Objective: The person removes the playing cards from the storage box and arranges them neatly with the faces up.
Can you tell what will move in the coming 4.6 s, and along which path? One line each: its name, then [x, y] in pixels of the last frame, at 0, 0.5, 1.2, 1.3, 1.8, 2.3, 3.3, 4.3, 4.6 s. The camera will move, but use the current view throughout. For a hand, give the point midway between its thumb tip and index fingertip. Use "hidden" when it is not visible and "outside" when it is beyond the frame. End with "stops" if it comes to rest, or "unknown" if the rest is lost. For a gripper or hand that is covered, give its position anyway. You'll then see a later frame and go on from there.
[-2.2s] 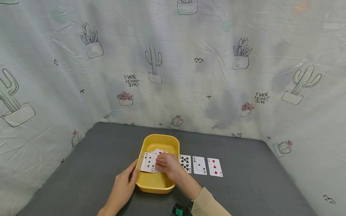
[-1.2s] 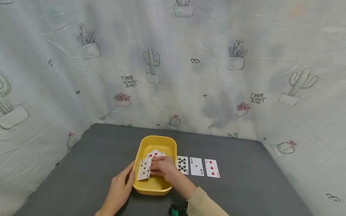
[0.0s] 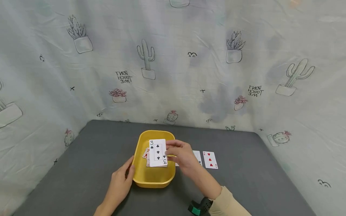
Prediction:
three of clubs playing card: [158, 152] [203, 161] [224, 160] stops
right hand: [163, 149] [207, 157] [229, 158] [230, 159] [230, 161] [230, 160] [232, 160] [179, 158] [152, 159]

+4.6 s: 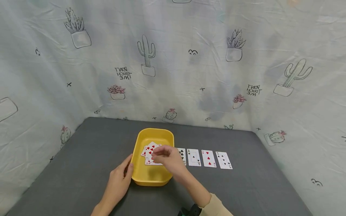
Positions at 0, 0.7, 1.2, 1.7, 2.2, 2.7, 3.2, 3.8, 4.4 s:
seven of hearts playing card: [152, 151] [153, 152] [150, 153] [144, 154] [145, 155] [144, 154] [145, 157] [145, 157] [140, 155]
right hand: [151, 156] [153, 148] [154, 147] [151, 148] [153, 147] [152, 147] [153, 145] [154, 152] [148, 154]

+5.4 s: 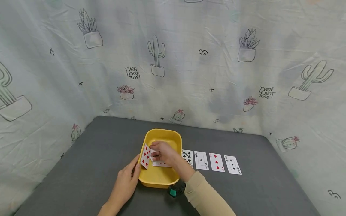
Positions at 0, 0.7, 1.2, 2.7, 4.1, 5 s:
seven of hearts playing card: [145, 156] [155, 170] [150, 172] [156, 171] [192, 157] [243, 167]
right hand: [148, 146] [152, 155] [155, 157] [151, 158] [185, 151] [241, 163]

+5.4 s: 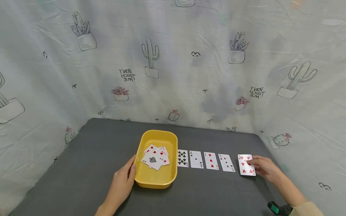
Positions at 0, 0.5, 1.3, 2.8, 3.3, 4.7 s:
ace of spades playing card: [152, 160] [152, 160] [152, 160] [152, 160] [152, 160] [146, 173]
right hand: [247, 161] [243, 163] [244, 162] [155, 153] [153, 153] [149, 162]

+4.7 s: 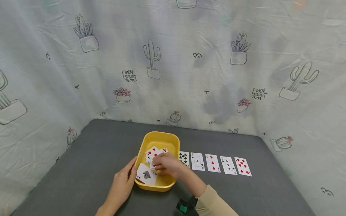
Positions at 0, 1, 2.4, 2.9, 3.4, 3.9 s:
ace of spades playing card: [146, 175] [146, 174] [192, 157] [214, 159] [246, 155] [254, 161]
right hand: [150, 163] [146, 168] [193, 156] [217, 157] [249, 157] [259, 163]

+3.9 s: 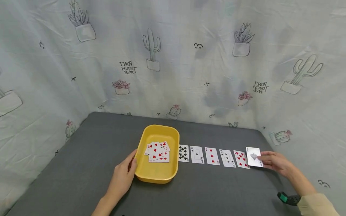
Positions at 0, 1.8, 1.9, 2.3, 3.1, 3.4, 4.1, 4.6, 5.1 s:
five of hearts playing card: [156, 151] [156, 151] [156, 151] [156, 151] [156, 151] [156, 150] [149, 151] [148, 152] [148, 156]

